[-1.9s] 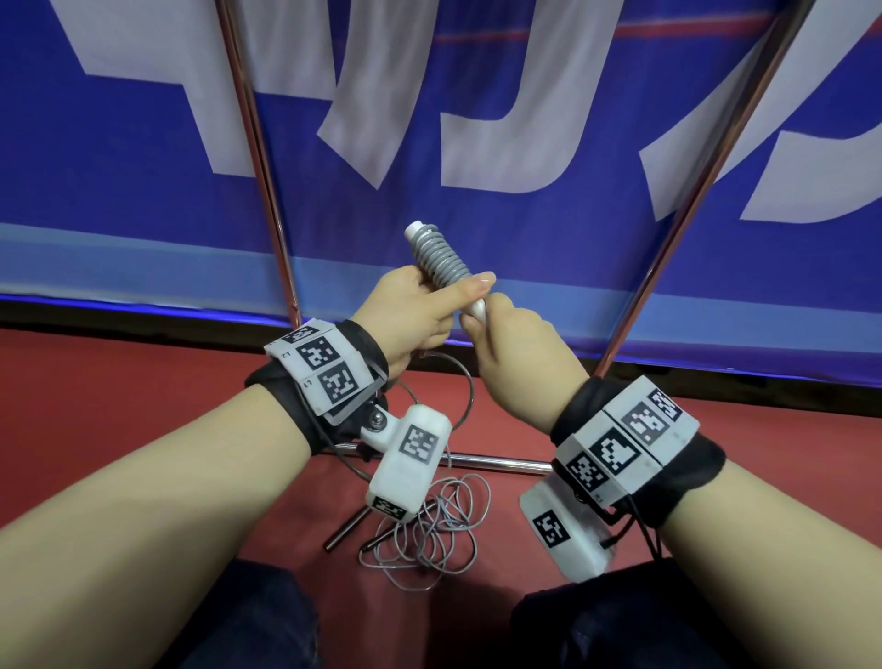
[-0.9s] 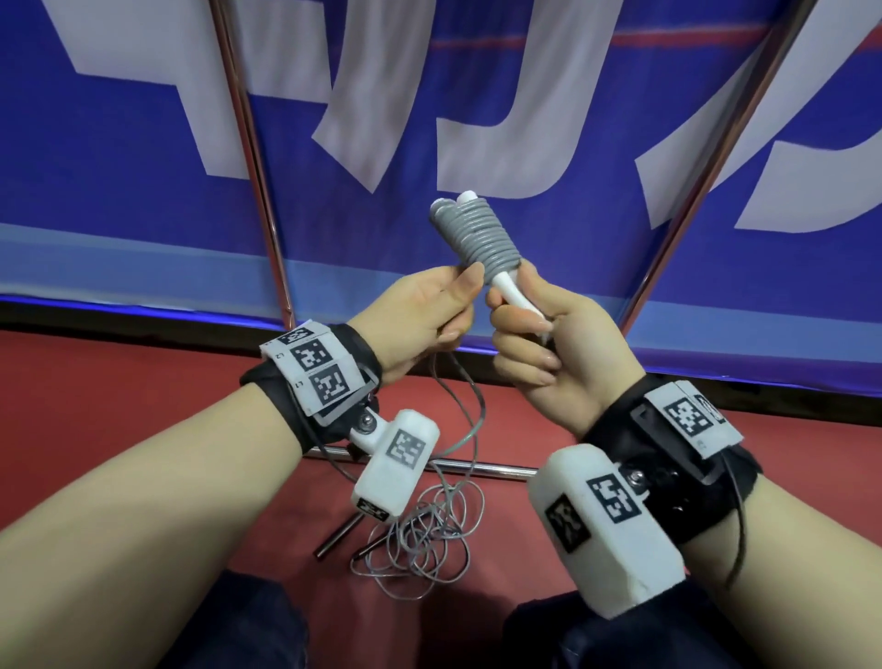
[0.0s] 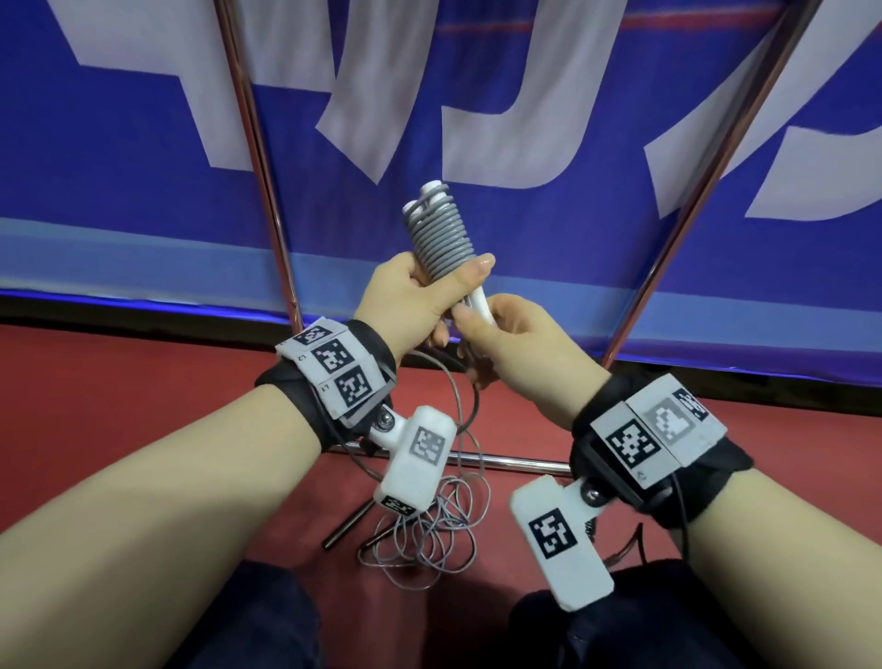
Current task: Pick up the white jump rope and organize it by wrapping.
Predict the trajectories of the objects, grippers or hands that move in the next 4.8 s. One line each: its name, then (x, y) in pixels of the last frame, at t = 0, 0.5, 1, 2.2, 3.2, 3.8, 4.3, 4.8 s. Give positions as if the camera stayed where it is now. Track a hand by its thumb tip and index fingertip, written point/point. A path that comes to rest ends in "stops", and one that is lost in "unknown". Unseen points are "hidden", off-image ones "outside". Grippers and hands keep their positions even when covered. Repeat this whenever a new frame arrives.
white-handled jump rope with gray cord: (449, 255) (462, 251) (494, 235) (461, 244) (466, 218) (454, 232) (478, 206) (440, 235)
left hand: (488, 253)/(459, 281) (500, 257)/(458, 291) (474, 263)/(491, 267) (494, 255)/(445, 267) (479, 234)/(495, 256) (496, 238)/(463, 278) (500, 249)/(500, 252) (476, 246)/(468, 276)
right hand: (454, 305)/(466, 335) (475, 299)/(488, 331) (505, 270)/(504, 301) (476, 293)/(493, 322) (495, 260)/(466, 301) (506, 271)/(481, 295) (516, 273)/(506, 279) (505, 266)/(480, 294)

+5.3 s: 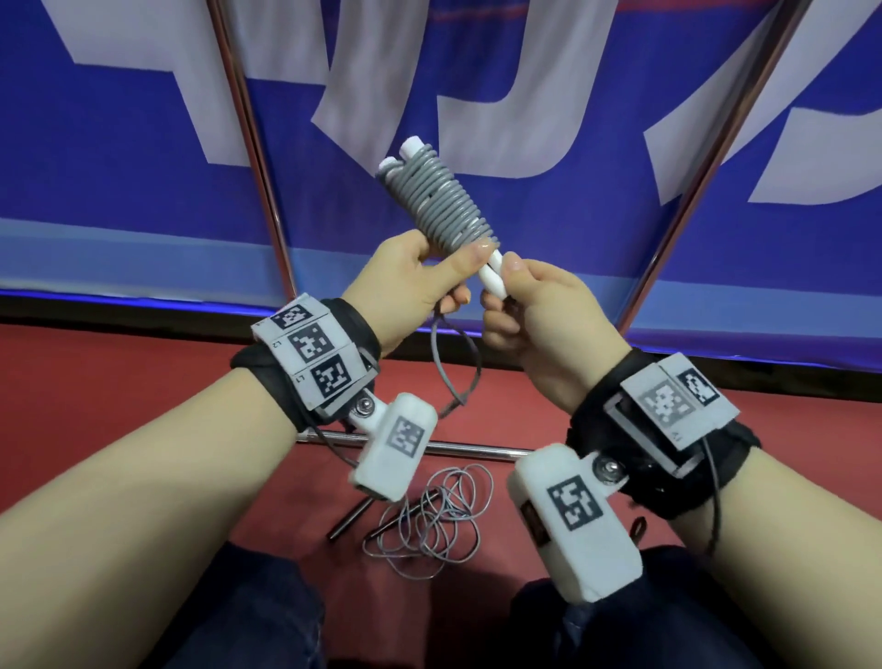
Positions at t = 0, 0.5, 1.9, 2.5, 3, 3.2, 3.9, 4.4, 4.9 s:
white-handled jump rope with gray cord: (452, 217) (479, 198) (473, 215) (461, 214) (502, 314) (511, 349) (510, 304) (504, 294) (492, 301)
left hand: (486, 241)/(476, 259) (486, 254)/(499, 244) (496, 283)/(504, 276) (502, 284)/(513, 268) (463, 327)/(468, 303) (470, 326)/(506, 309) (463, 280)/(462, 303) (486, 236)/(454, 282) (477, 245)/(447, 281)
right hand: (507, 257)/(495, 281) (506, 268)/(500, 268) (524, 264)/(523, 280) (501, 283)/(495, 315) (528, 252)/(474, 331) (490, 286)/(457, 337) (470, 298)/(492, 259) (465, 303)/(494, 261) (457, 315)/(479, 213)

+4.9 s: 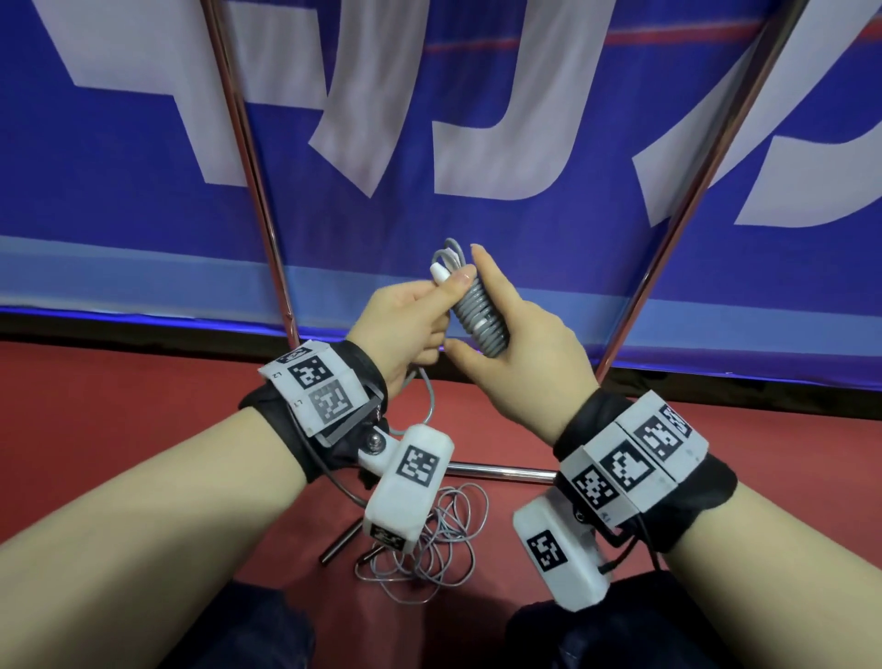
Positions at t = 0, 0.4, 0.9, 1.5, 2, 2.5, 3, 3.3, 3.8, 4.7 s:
white-handled jump rope with gray cord: (487, 324) (492, 341) (502, 327) (505, 322) (489, 328) (504, 329) (491, 332) (492, 325) (494, 335) (506, 333)
left hand: (472, 270)/(442, 305) (482, 297)/(441, 335) (478, 289)/(440, 329) (465, 311)/(459, 336) (481, 279)/(464, 313) (477, 287)/(457, 328) (475, 288)/(454, 328) (476, 291)/(475, 314) (466, 268)/(473, 309) (461, 337)/(478, 346)
right hand: (452, 338)/(474, 238) (458, 348)/(477, 305) (468, 326)/(474, 285) (482, 331)/(517, 321) (455, 348)/(482, 329) (464, 336)/(488, 333) (477, 337)/(464, 281) (497, 335)/(485, 305) (465, 360)/(465, 287) (469, 334)/(478, 303)

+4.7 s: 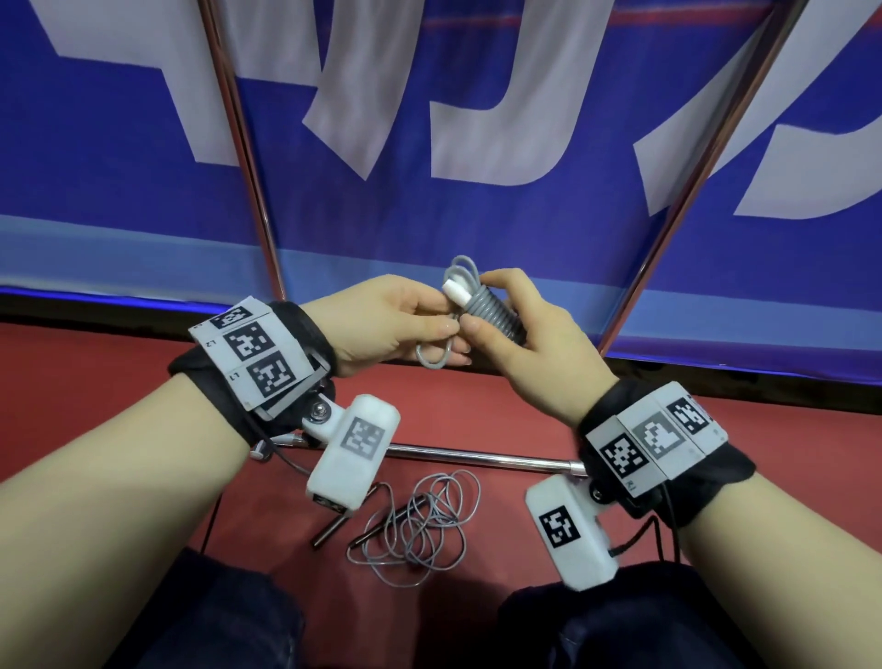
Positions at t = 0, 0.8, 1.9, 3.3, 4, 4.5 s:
white-handled jump rope with gray cord: (500, 319) (473, 315) (501, 307) (464, 257) (465, 259) (457, 274)
left hand: (454, 322)/(472, 332) (448, 320)/(443, 347) (475, 282)/(499, 299) (459, 234)/(438, 226) (447, 242)/(453, 242) (452, 258)/(444, 263)
right hand: (463, 319)/(472, 288) (461, 329)/(473, 290) (457, 314)/(479, 305) (465, 233)/(469, 201) (487, 252)/(466, 254) (498, 275)/(476, 283)

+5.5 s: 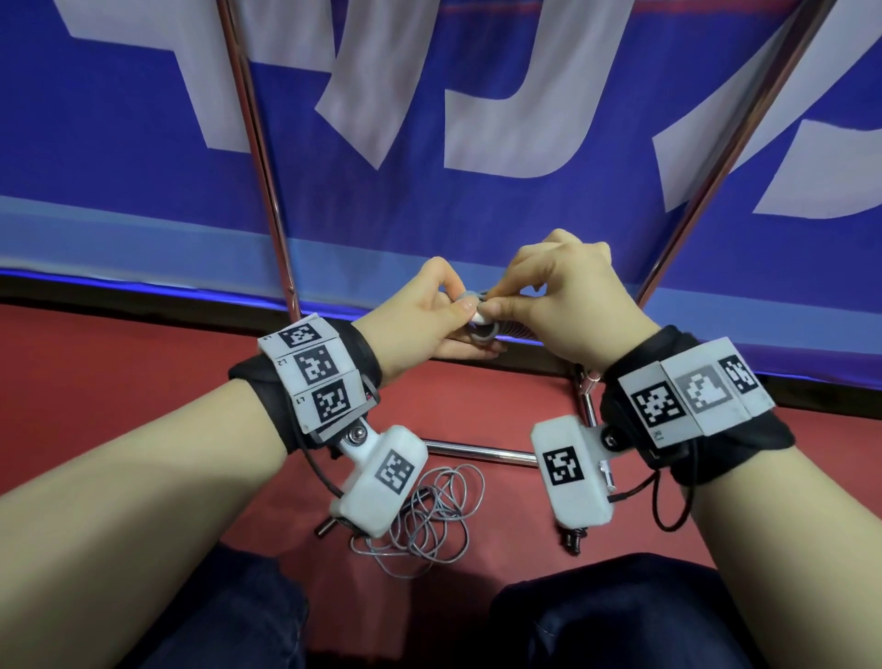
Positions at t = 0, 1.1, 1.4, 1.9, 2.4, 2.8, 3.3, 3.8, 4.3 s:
white-handled jump rope with gray cord: (481, 321) (505, 299) (517, 299) (513, 302) (516, 296) (513, 293) (513, 302) (502, 365) (496, 384)
left hand: (473, 297)/(464, 297) (468, 270)/(475, 272) (476, 294)/(484, 275) (482, 291)/(473, 288) (466, 303)/(490, 269) (464, 294)/(490, 271) (477, 275)/(481, 283) (466, 383)/(477, 398) (460, 388)/(468, 398)
right hand: (472, 297)/(480, 302) (473, 285)/(483, 306) (477, 293)/(501, 305) (478, 293)/(511, 320) (487, 289)/(528, 300) (489, 279)/(530, 298) (482, 292)/(525, 307) (463, 386)/(502, 364) (460, 412)/(476, 373)

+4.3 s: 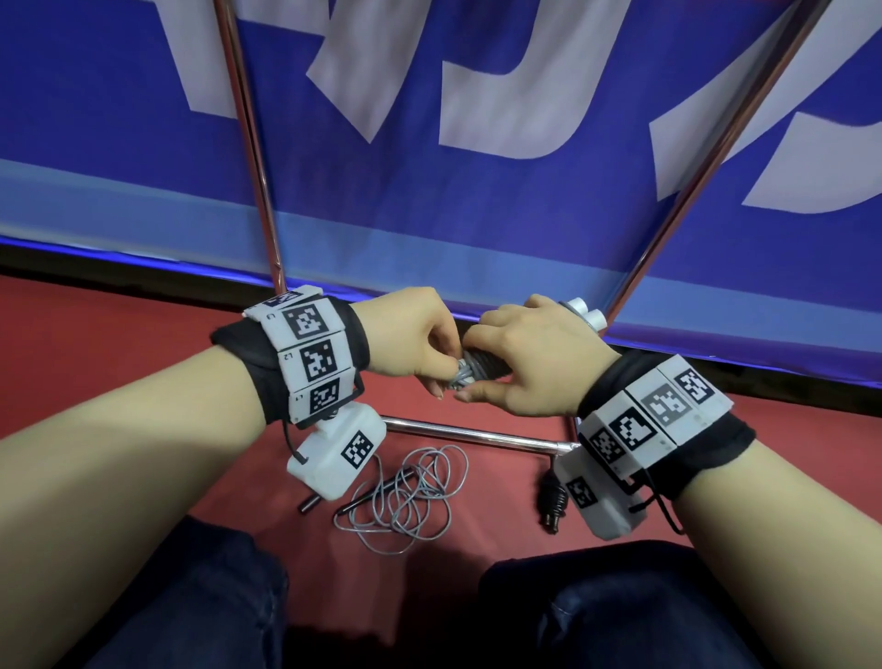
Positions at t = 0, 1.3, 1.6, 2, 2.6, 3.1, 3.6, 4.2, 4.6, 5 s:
white-handled jump rope with gray cord: (485, 363) (475, 360) (473, 360) (462, 357) (500, 376) (488, 383) (460, 370) (445, 367) (498, 371) (496, 321)
left hand: (449, 366)/(456, 377) (451, 336)/(453, 348) (473, 339)/(449, 346) (468, 341)/(447, 347) (492, 376)/(450, 377) (502, 367)/(440, 372) (458, 342)/(429, 335) (478, 295)/(471, 291) (470, 275)/(457, 282) (457, 203)/(467, 208)
right hand: (448, 390)/(465, 352) (438, 377)/(479, 368) (445, 378)/(452, 344) (436, 366)/(470, 374) (457, 391)/(502, 380) (460, 394)/(487, 373) (442, 387)/(471, 370) (441, 327)/(438, 311) (441, 300)/(468, 316) (478, 226)/(474, 225)

